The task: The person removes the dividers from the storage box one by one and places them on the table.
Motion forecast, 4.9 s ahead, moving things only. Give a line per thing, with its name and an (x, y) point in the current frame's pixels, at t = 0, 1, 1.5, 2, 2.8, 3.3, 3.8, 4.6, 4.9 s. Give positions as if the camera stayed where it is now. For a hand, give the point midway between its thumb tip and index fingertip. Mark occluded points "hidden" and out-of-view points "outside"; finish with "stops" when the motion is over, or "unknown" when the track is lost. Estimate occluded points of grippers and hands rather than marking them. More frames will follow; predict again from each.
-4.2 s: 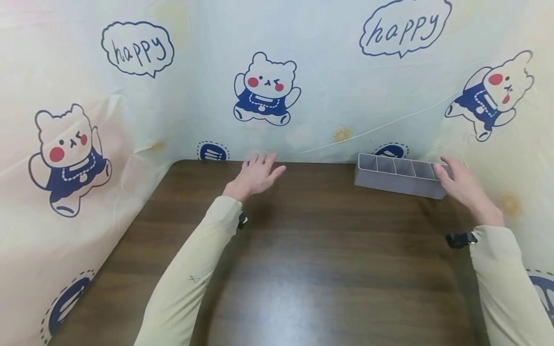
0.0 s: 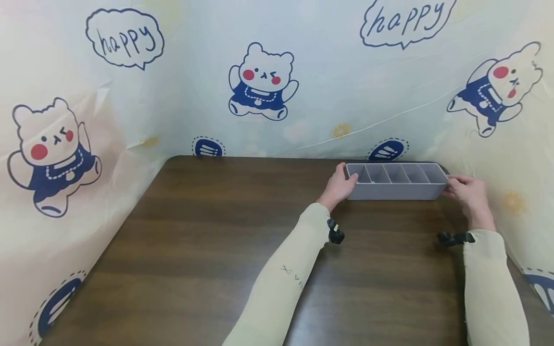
gray storage box: (397, 182) (383, 184) (379, 184) (370, 184) (356, 184) (348, 184) (338, 183) (323, 183) (318, 184)
gray square divider: (424, 174) (412, 176) (406, 176) (398, 176) (383, 176) (376, 176) (367, 176) (350, 174) (345, 175)
gray square divider: (405, 174) (393, 176) (387, 176) (380, 177) (364, 176) (357, 176) (347, 176) (332, 174) (327, 175)
left hand: (342, 168) (331, 170) (324, 171) (316, 171) (302, 172) (295, 171) (285, 172) (270, 173) (265, 173)
right hand: (439, 180) (426, 172) (419, 173) (411, 174) (396, 176) (388, 176) (378, 176) (361, 175) (356, 175)

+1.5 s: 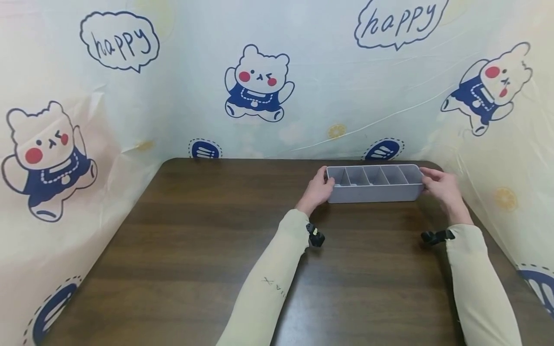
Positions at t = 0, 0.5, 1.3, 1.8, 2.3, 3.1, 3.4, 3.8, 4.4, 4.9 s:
gray storage box: (375, 184) (367, 184) (353, 184) (345, 184) (335, 184) (320, 183) (315, 184) (308, 185) (303, 186) (303, 186)
gray square divider: (402, 175) (394, 175) (379, 176) (372, 176) (363, 176) (346, 174) (341, 176) (334, 176) (328, 177) (329, 179)
gray square divider: (383, 176) (376, 176) (361, 176) (354, 176) (344, 176) (328, 175) (324, 176) (317, 176) (310, 178) (312, 179)
left hand: (321, 171) (313, 171) (299, 172) (292, 172) (282, 173) (267, 174) (262, 174) (255, 175) (248, 175) (248, 176)
right hand: (414, 172) (407, 173) (392, 175) (384, 176) (374, 175) (357, 175) (352, 175) (346, 177) (340, 178) (340, 171)

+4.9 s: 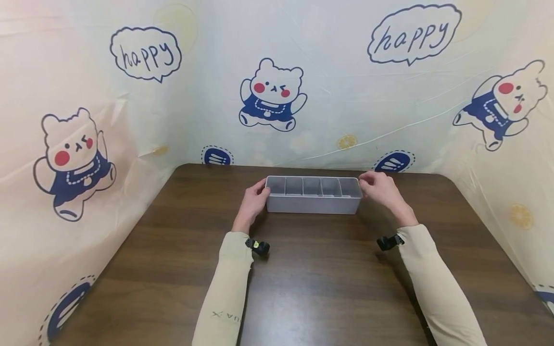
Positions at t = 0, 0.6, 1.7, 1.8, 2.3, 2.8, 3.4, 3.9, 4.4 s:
right hand: (351, 181) (344, 172) (333, 178) (332, 180) (333, 183) (333, 184) (332, 187) (334, 184) (336, 181)

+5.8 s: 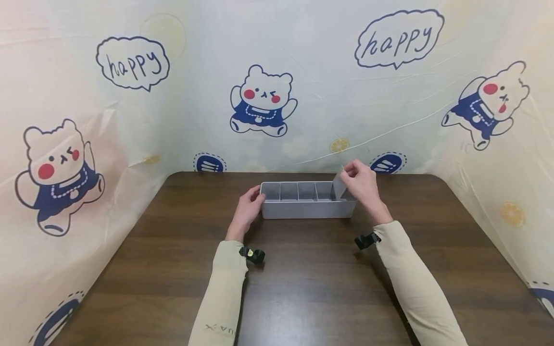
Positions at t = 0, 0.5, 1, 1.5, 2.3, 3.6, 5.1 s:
gray square divider: (339, 184) (342, 181) (334, 185) (327, 192) (311, 209) (300, 241) (300, 253)
right hand: (336, 172) (340, 169) (332, 174) (322, 180) (303, 197) (286, 230) (281, 238)

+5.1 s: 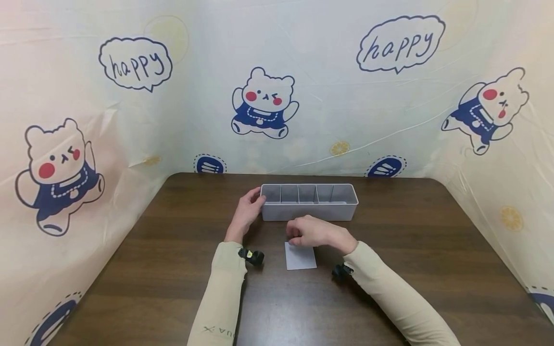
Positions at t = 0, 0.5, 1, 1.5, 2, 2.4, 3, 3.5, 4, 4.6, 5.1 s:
right hand: (282, 240) (288, 216) (297, 199) (302, 193) (307, 188) (312, 185) (314, 186) (309, 190) (306, 195) stops

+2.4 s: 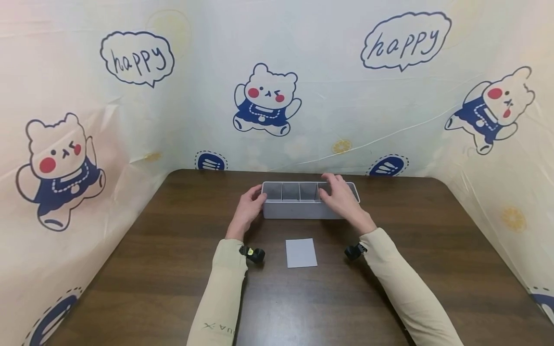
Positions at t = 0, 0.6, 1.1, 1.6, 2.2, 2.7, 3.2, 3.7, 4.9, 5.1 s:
right hand: (313, 183) (316, 184) (310, 189) (308, 194) (308, 196) (311, 196) (312, 187) (313, 184) (317, 180) (321, 177)

